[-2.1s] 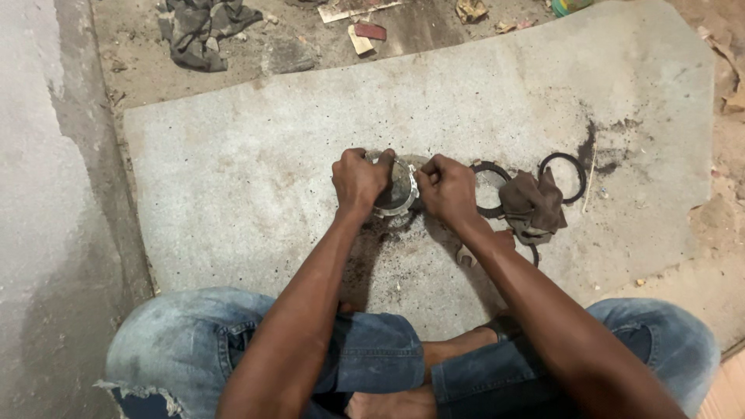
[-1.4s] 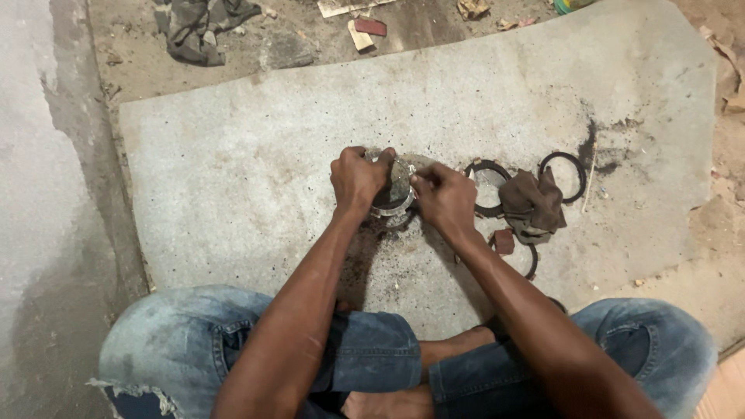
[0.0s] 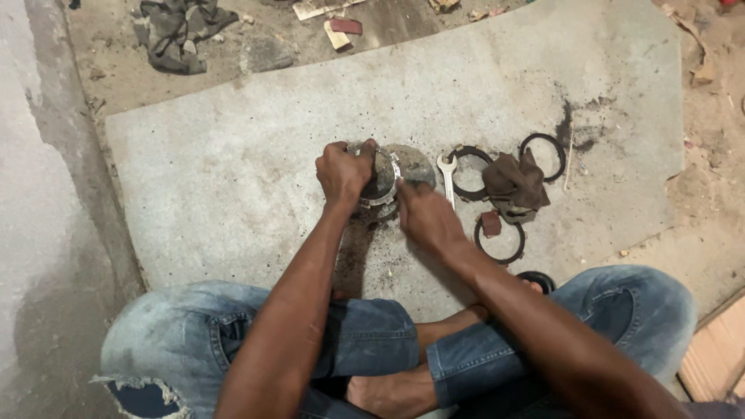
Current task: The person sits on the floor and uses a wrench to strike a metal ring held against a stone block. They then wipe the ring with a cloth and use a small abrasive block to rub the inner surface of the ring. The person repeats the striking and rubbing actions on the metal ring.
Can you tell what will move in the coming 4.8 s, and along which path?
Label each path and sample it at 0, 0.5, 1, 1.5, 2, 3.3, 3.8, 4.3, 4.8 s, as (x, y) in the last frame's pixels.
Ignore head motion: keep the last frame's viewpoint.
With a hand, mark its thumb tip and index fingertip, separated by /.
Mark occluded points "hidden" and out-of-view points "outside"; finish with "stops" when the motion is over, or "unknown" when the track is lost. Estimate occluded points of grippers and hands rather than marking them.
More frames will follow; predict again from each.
small abrasive piece: hidden hidden hidden (419, 175) (393, 169) hidden hidden (398, 175) hidden
left hand: (372, 144)/(345, 150) (373, 144)/(346, 151) (374, 143)/(347, 151) (374, 142)/(346, 147) (353, 134)/(346, 154) (355, 142)/(344, 153) stops
right hand: (400, 195)/(397, 188) (402, 204)/(400, 185) (401, 201)/(398, 184) (424, 183)/(418, 170) (403, 181)/(393, 168) (396, 182)/(393, 171) (413, 184)/(403, 169) (401, 186)/(398, 171) (408, 183)/(402, 179)

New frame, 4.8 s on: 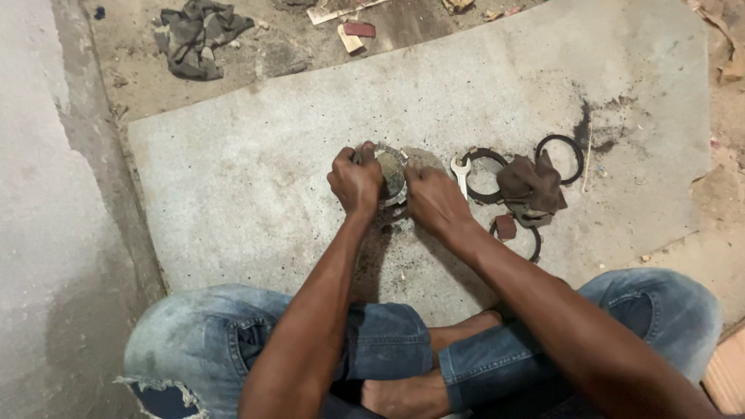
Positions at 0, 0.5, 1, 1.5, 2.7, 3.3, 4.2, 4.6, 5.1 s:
left hand: (367, 144)/(364, 155) (366, 147)/(360, 156) (367, 144)/(358, 151) (369, 148)/(361, 155) (383, 147)/(358, 152) (375, 141)/(351, 155) (378, 146)/(369, 165) stops
right hand: (421, 185)/(415, 180) (422, 189)/(413, 179) (419, 191)/(410, 172) (420, 186)/(414, 175) (413, 177)/(407, 165) (412, 178)/(406, 178) (414, 185)/(408, 183) (422, 186)/(415, 177) (416, 187)/(416, 188)

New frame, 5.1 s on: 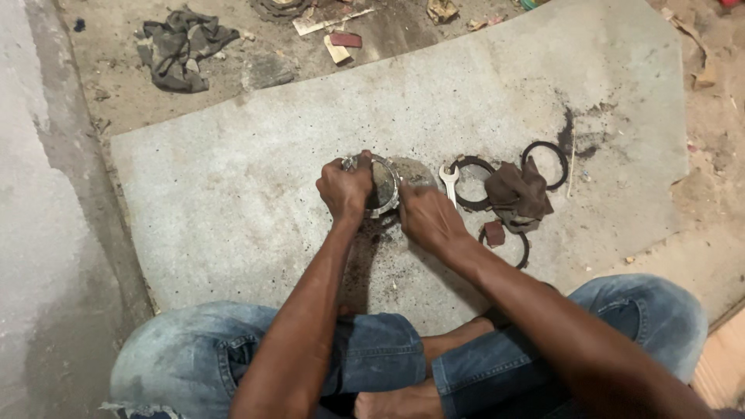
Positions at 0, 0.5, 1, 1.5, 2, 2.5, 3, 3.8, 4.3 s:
right hand: (405, 194)/(406, 195) (406, 198)/(398, 181) (407, 190)/(407, 212) (413, 201)/(408, 183) (417, 200)/(411, 184) (406, 184)/(418, 192) (407, 180)/(411, 183) (406, 183)/(413, 192) (414, 185)/(415, 195)

